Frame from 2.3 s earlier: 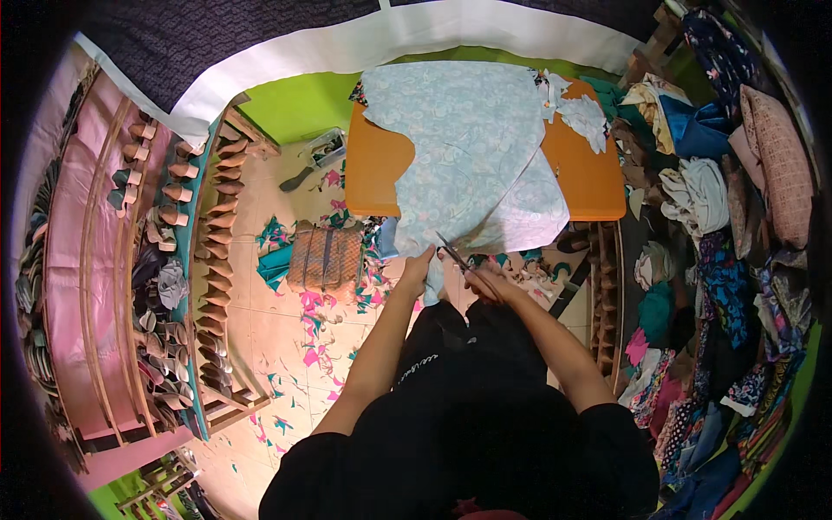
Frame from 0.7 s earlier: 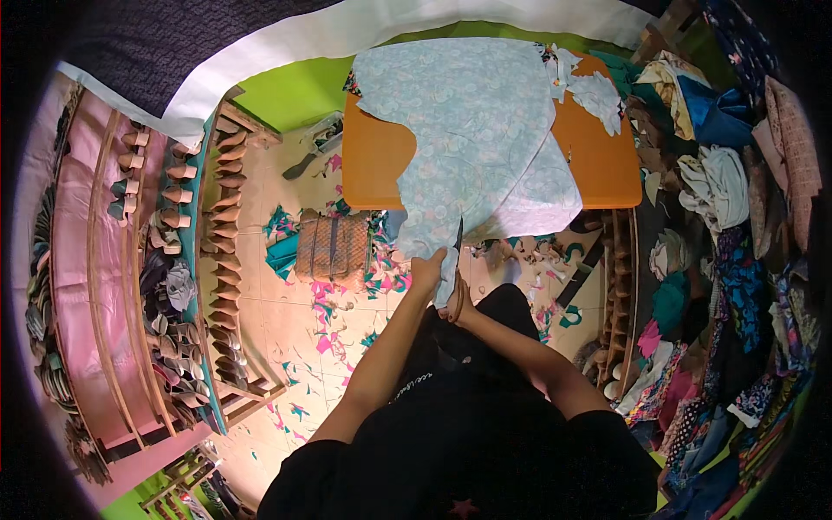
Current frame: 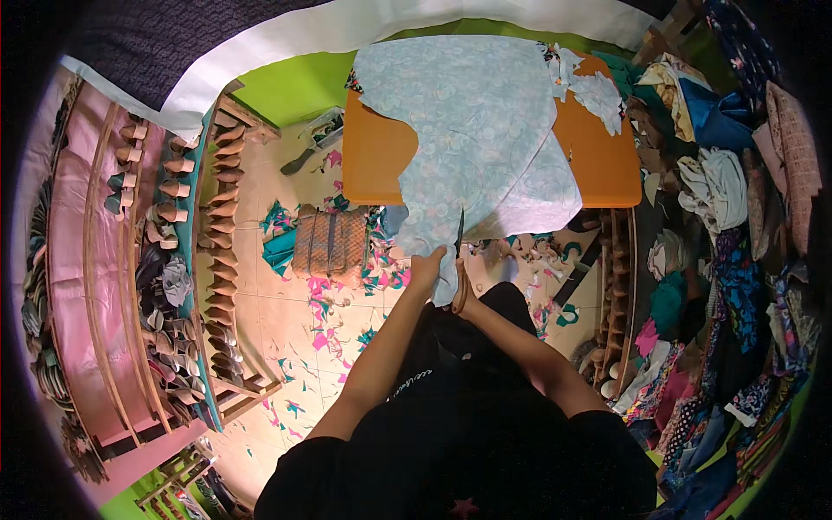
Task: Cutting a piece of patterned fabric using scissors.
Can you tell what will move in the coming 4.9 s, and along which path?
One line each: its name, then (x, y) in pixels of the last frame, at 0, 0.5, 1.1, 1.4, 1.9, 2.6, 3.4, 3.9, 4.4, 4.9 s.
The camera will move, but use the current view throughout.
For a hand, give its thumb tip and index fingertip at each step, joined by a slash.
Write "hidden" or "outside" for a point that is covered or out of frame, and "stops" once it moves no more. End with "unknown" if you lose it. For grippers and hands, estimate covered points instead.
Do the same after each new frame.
large metal scissors: (459, 260) (467, 258) (486, 298) (471, 289) (470, 300) (462, 252) stops
left hand: (441, 247)/(438, 254) (451, 225)/(452, 227) (448, 237)/(444, 237) (447, 232)/(441, 228) (452, 229)/(458, 237) (451, 238)/(443, 234) stops
right hand: (459, 259)/(439, 278) (463, 268)/(462, 276) (471, 290)/(471, 300) (464, 297)/(459, 308) (461, 276)/(450, 284) (444, 271)/(437, 279) (446, 265)/(440, 265) (444, 264)/(440, 262) (464, 247)/(438, 253) (457, 255)/(457, 257)

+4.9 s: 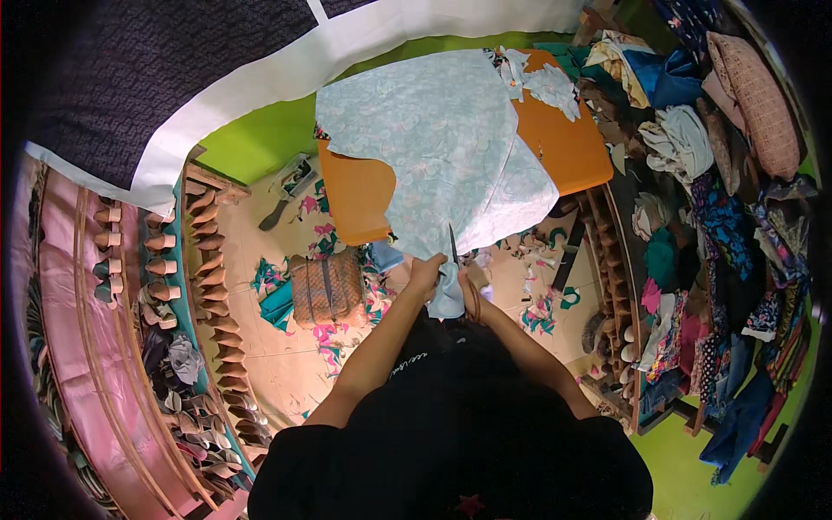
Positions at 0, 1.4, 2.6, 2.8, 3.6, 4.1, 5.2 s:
large metal scissors: (460, 269) (473, 304) (459, 266) (459, 269) (459, 265) (467, 268) (432, 202)
light blue patterned fabric: (443, 156) (440, 148) (443, 153) (442, 152) (443, 151) (443, 155) (432, 137)
left hand: (446, 257)/(441, 255) (438, 244)/(442, 243) (443, 251)/(433, 248) (441, 250)/(430, 247) (440, 252)/(429, 246) (439, 254)/(430, 251) (398, 266)/(388, 267)
right hand: (460, 270)/(459, 272) (460, 290)/(458, 307) (459, 264)/(450, 277) (460, 270)/(448, 291) (459, 264)/(453, 280) (468, 268)/(464, 292) (434, 210)/(438, 217)

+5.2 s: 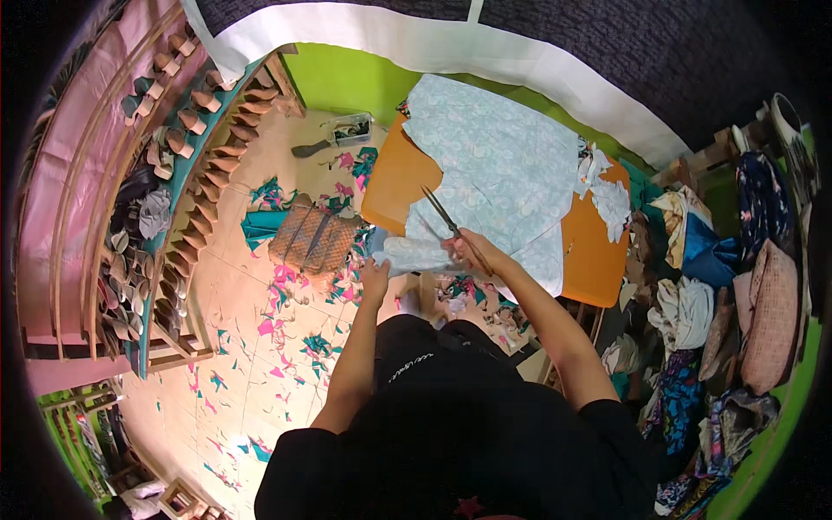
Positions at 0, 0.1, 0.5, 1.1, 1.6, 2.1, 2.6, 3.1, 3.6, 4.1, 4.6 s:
large metal scissors: (456, 230) (456, 230) (462, 214) (460, 214) (496, 265) (478, 266) (468, 265) stops
left hand: (389, 263)/(380, 259) (389, 261)/(374, 253) (427, 274)/(424, 274) (418, 263)/(423, 261) (428, 273)/(423, 276) (431, 274)/(416, 283) (433, 274)/(413, 284) (433, 275)/(413, 286) (433, 275)/(413, 287) (433, 275)/(413, 287) (433, 268)/(414, 283)
right hand: (454, 238)/(452, 246) (452, 237)/(450, 243) (465, 213)/(458, 234) (458, 210)/(454, 235) (494, 259)/(513, 282) (478, 259)/(498, 283) (467, 264)/(487, 279) (467, 260)/(490, 275) (467, 262)/(490, 274) (464, 264)/(489, 270) (460, 263)/(480, 276)

